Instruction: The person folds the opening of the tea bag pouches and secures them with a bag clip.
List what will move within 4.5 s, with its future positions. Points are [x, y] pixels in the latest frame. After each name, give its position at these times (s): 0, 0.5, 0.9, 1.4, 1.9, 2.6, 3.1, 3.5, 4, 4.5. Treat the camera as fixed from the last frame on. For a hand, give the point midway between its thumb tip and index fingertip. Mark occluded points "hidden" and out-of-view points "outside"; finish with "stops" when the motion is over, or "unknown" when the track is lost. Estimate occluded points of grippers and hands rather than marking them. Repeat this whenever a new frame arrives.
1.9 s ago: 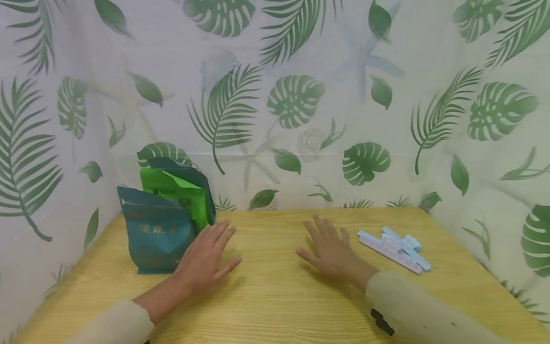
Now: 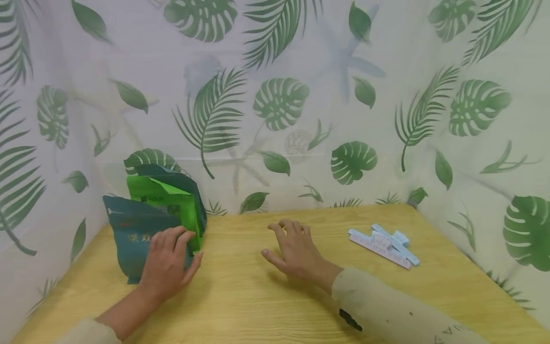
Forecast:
dark teal tea pouch with gold lettering: [145, 239] [145, 239] [145, 239] [145, 239] [145, 239] [145, 239] [145, 239] [151, 239] [151, 239] [157, 240]
left hand: [212, 237] [199, 233] [189, 234] [171, 233] [162, 235] [143, 236] [150, 249] [152, 252] [154, 253] [160, 252]
right hand: [275, 233] [265, 232] [259, 234] [252, 236] [241, 238] [221, 246] [212, 252] [204, 253] [200, 263] [206, 263]

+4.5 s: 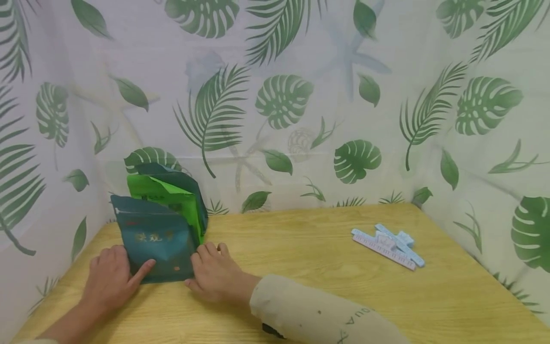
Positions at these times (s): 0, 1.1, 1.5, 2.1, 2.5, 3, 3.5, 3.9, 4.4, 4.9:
dark teal tea pouch with gold lettering: [156, 242] [176, 239] [184, 238] [196, 237] [200, 236] [208, 237] [218, 236] [222, 235] [230, 233] [237, 233]
left hand: [161, 252] [180, 251] [186, 250] [197, 250] [200, 249] [207, 248] [215, 248] [218, 246] [226, 247] [232, 244]
right hand: [208, 263] [227, 263] [234, 263] [243, 262] [247, 262] [254, 261] [260, 255] [263, 250] [271, 251] [277, 252]

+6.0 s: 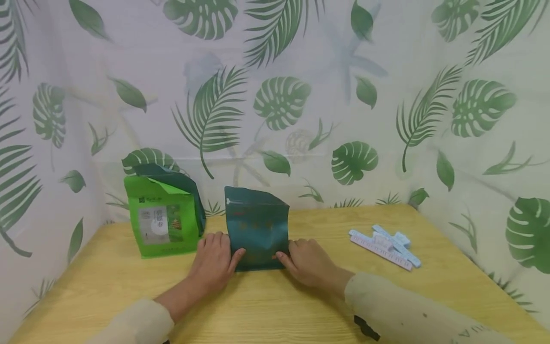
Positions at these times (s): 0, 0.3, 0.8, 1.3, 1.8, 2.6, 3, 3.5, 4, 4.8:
left hand: [248, 240] [250, 245] [252, 244] [252, 243] [253, 244] [254, 240] [253, 227] [250, 210] [258, 189] [272, 190]
right hand: [293, 250] [297, 252] [302, 249] [302, 248] [303, 247] [302, 245] [303, 230] [303, 213] [301, 203] [297, 202]

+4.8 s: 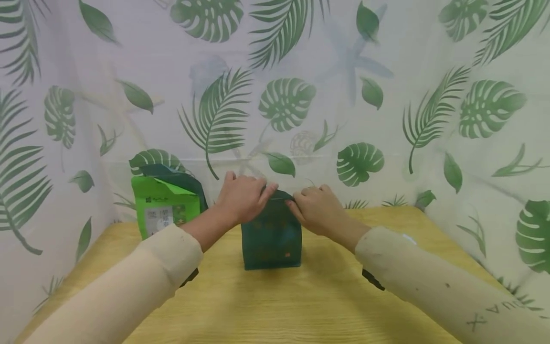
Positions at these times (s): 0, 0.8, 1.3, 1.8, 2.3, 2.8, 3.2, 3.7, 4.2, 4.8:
dark teal tea pouch with gold lettering: [272, 230] [272, 232] [271, 231] [275, 236] [278, 236] [278, 235] [277, 235] [277, 235] [279, 242] [281, 243]
pink-purple bag clip: [384, 250] [384, 250] [384, 250] [384, 250] [384, 250] [384, 250] [384, 250] [384, 250] [381, 249] [370, 244]
left hand: [276, 191] [278, 190] [277, 195] [280, 200] [282, 201] [282, 201] [282, 201] [281, 201] [283, 207] [284, 208]
right hand: [302, 203] [303, 201] [298, 209] [302, 211] [319, 209] [348, 211] [369, 221] [386, 242] [382, 241] [371, 235]

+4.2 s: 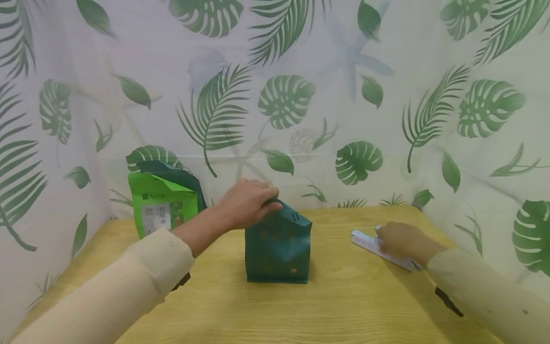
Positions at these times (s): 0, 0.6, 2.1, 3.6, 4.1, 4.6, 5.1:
pink-purple bag clip: [381, 248] [370, 244] [333, 217] [302, 217] [296, 214] [296, 213] [292, 212]
right hand: [380, 240] [369, 233] [341, 211] [315, 209] [307, 207] [306, 205] [308, 210]

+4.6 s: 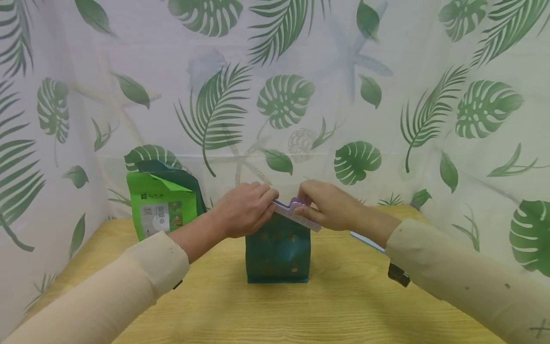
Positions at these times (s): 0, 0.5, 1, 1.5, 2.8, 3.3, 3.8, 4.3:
dark teal tea pouch with gold lettering: [278, 241] [278, 239] [278, 239] [278, 240] [280, 235] [279, 230] [278, 223] [279, 221]
pink-purple bag clip: [295, 213] [291, 212] [291, 212] [291, 212] [292, 205] [292, 201] [291, 196] [292, 194]
left hand: [283, 202] [277, 199] [266, 201] [260, 221] [261, 259] [263, 254] [263, 248] [264, 244]
right hand: [305, 205] [306, 209] [314, 223] [316, 231] [315, 256] [314, 251] [313, 246] [314, 244]

